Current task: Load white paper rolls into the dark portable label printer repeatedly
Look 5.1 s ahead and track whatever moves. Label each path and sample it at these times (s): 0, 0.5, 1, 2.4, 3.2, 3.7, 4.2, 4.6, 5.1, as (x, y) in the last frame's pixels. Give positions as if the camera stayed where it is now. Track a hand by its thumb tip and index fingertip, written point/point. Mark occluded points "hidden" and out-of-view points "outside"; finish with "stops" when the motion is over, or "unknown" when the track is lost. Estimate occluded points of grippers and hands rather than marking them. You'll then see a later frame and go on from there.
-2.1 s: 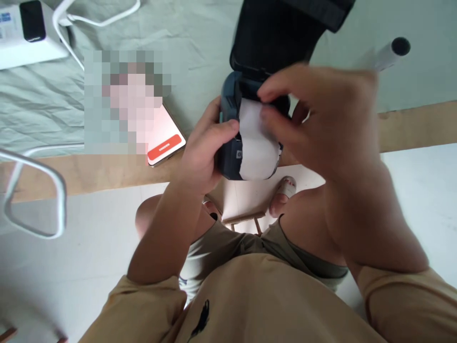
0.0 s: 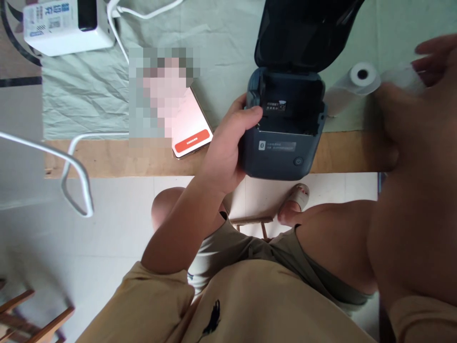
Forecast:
dark portable label printer: (282, 124) (286, 122) (288, 123) (289, 119) (291, 125) (283, 122) (274, 118) (293, 128) (290, 131)
thin white paper roll with wide black core: (403, 79) outside (343, 76) (293, 115) (283, 167) (278, 158) (272, 133) (300, 118) (336, 102)
left hand: (259, 108)/(267, 97) (260, 104)/(272, 99) (268, 107)/(277, 94) (285, 138)/(277, 88) (288, 119)/(285, 96) (239, 109)/(261, 106) (232, 100)/(258, 109) (273, 109)/(288, 88) (280, 110)/(289, 83)
right hand: (378, 95)/(417, 49) (451, 54)/outside (335, 106)/(366, 46) unknown

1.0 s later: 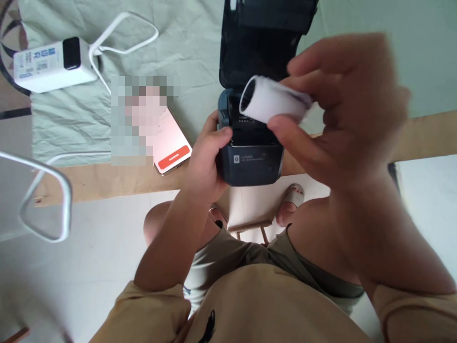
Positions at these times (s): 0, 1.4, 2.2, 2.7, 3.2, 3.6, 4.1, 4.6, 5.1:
dark portable label printer: (251, 136) (250, 134) (250, 139) (245, 136) (240, 132) (257, 140) (253, 143) (249, 137) (252, 135)
thin white paper roll with wide black core: (275, 100) (250, 131) (248, 177) (246, 169) (240, 146) (260, 132) (283, 118) (392, 60) (356, 74)
left hand: (231, 124)/(237, 113) (249, 150)/(237, 108) (241, 137)/(242, 115) (207, 128)/(226, 124) (200, 122)/(224, 126) (234, 126)/(245, 107) (239, 127)/(244, 104) (225, 120)/(242, 111) (220, 124)/(239, 107)
right hand: (276, 123)/(288, 76) (296, 94)/outside (251, 154)/(255, 97) (268, 144)/(276, 68) unknown

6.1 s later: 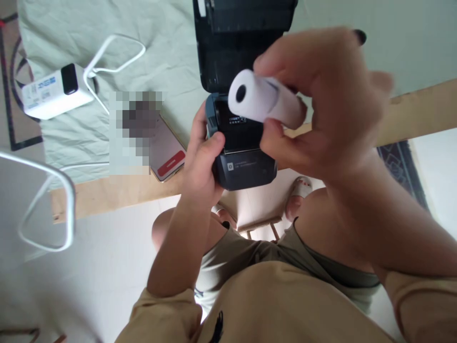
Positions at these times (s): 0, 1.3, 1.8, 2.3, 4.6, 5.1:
dark portable label printer: (241, 139) (239, 134) (234, 130) (234, 136) (246, 138) (246, 135)
thick white paper roll with small core: (266, 99) (241, 132) (241, 154) (241, 177) (265, 120) (329, 73)
left hand: (218, 128)/(223, 102) (238, 148)/(214, 100) (243, 158)/(200, 96) (222, 130)/(214, 100) (222, 122)/(240, 120) (204, 114)/(241, 120)
right hand: (269, 122)/(263, 71) (281, 95)/(295, 15) (256, 137)/(245, 91) (242, 154)/(238, 82) (278, 136)/(267, 85) (300, 96)/(310, 76)

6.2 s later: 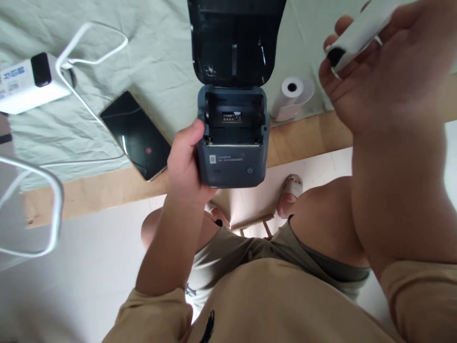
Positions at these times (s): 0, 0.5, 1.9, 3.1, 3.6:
dark portable label printer: (233, 133) (234, 136) (225, 135) (220, 134) (233, 137)
thin white paper roll with wide black core: (361, 33) (247, 109) (230, 172) (217, 154) (233, 127)
left hand: (198, 116)/(227, 121) (208, 117)/(226, 111) (206, 134)/(216, 116) (171, 120)/(209, 127) (204, 126)/(222, 121)
right hand: (375, 31)/(362, 3) (256, 120)/(249, 102) (232, 145)/(234, 80) (237, 129)/(240, 44) (244, 118)/(238, 110)

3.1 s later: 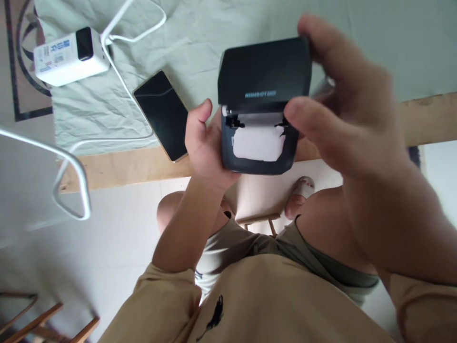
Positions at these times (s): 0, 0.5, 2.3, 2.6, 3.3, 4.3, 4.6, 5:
dark portable label printer: (262, 114) (273, 119) (274, 115) (276, 117) (269, 110) (277, 116) (275, 119) (269, 118)
thick white paper roll with small core: (325, 86) hidden (363, 54) (329, 69) (285, 101) (285, 154) (279, 157) (270, 149)
thin white paper roll with wide black core: (258, 133) (277, 108) hidden (418, 43) stops
left hand: (213, 96)/(252, 106) (247, 104)/(265, 101) (240, 101)/(266, 102) (256, 107)/(270, 93) (245, 100)/(262, 98) (268, 122)/(254, 68) (264, 116)/(271, 86) (229, 106)/(242, 112)
right hand: (291, 106)/(305, 14) (290, 99)/(281, 92) (331, 81)/outside (310, 108)/(312, 58) (288, 139)/(296, 131) (289, 125)/(295, 53) (282, 136)/(287, 67) (295, 118)/(299, 43)

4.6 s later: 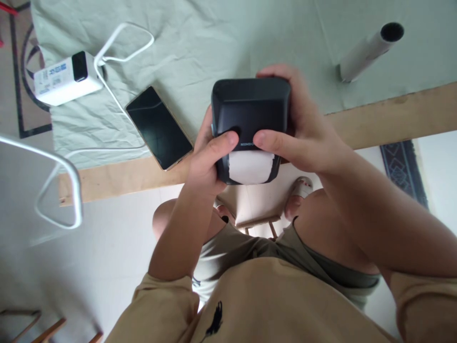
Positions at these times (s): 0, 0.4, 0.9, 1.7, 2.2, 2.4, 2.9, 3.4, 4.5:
dark portable label printer: (250, 129) (246, 127) (242, 123) (262, 132) (253, 130) (252, 130) (251, 128) stops
thick white paper roll with small core: (251, 165) (244, 157) (237, 154) (266, 128) (359, 51) (329, 68) (301, 90) stops
thin white paper roll with wide black core: (370, 52) (370, 52) (370, 52) (370, 52) (370, 52) (370, 52) (370, 52) hidden (253, 115)
left hand: (239, 126)/(242, 100) (209, 118)/(221, 123) (209, 116)/(222, 119) (246, 121)/(252, 101) (224, 113)/(239, 109) (222, 114)/(238, 109) (224, 112)/(238, 106) (221, 117)/(239, 104) (225, 114)/(236, 100)
right hand: (256, 144)/(257, 82) (266, 127)/(266, 60) (258, 140)/(260, 52) (268, 137)/(264, 114) (335, 61)/(330, 41) (299, 97)/(310, 60) (344, 67)/(387, 4) (416, 30)/outside (266, 130)/(259, 107)

